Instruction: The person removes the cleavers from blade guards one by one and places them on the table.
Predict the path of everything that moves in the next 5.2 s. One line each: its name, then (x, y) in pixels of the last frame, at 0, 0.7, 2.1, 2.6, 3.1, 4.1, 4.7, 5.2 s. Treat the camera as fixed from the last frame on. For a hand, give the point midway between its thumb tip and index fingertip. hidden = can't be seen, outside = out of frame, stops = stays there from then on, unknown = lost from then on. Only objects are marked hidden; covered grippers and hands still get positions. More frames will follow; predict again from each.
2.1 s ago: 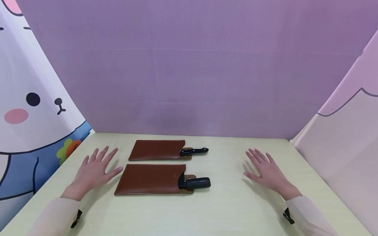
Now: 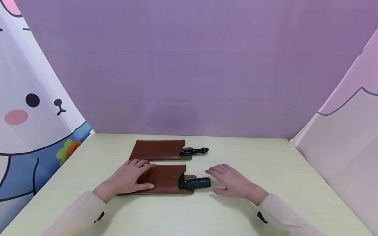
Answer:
left hand: (153, 175) (160, 180) stops
right hand: (207, 181) (193, 185) (187, 186) (187, 187) (188, 188) (188, 187) (190, 187) (192, 188)

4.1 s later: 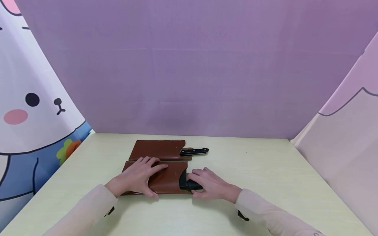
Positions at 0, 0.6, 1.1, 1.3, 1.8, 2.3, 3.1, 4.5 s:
right hand: (189, 187) (190, 188) (192, 188) (193, 188) (196, 189) (199, 189) (203, 189) (208, 188)

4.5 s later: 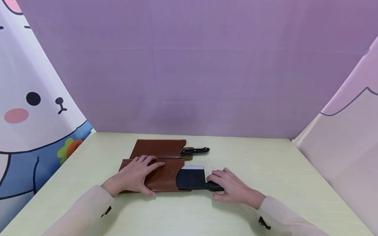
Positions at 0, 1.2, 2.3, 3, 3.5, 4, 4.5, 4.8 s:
black-bladed cleaver: (194, 180) (197, 180) (201, 180) (202, 180) (204, 180) (208, 179) (215, 178) (219, 178)
right hand: (209, 188) (216, 189) (225, 190) (229, 190) (233, 190) (236, 190) (242, 190) (246, 189)

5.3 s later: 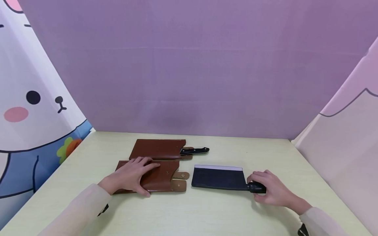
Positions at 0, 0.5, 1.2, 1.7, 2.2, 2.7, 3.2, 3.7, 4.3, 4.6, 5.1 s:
left hand: (155, 180) (156, 180) (157, 181) (157, 181) (157, 181) (157, 181) (156, 182) (156, 182) (155, 173) (155, 168) (156, 161)
right hand: (251, 190) (255, 192) (256, 192) (255, 192) (255, 190) (255, 188) (254, 189) (254, 187) (248, 178) (241, 174) (228, 169)

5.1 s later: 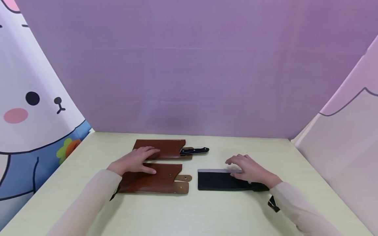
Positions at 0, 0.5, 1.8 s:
right hand: (228, 169) (214, 161) unknown

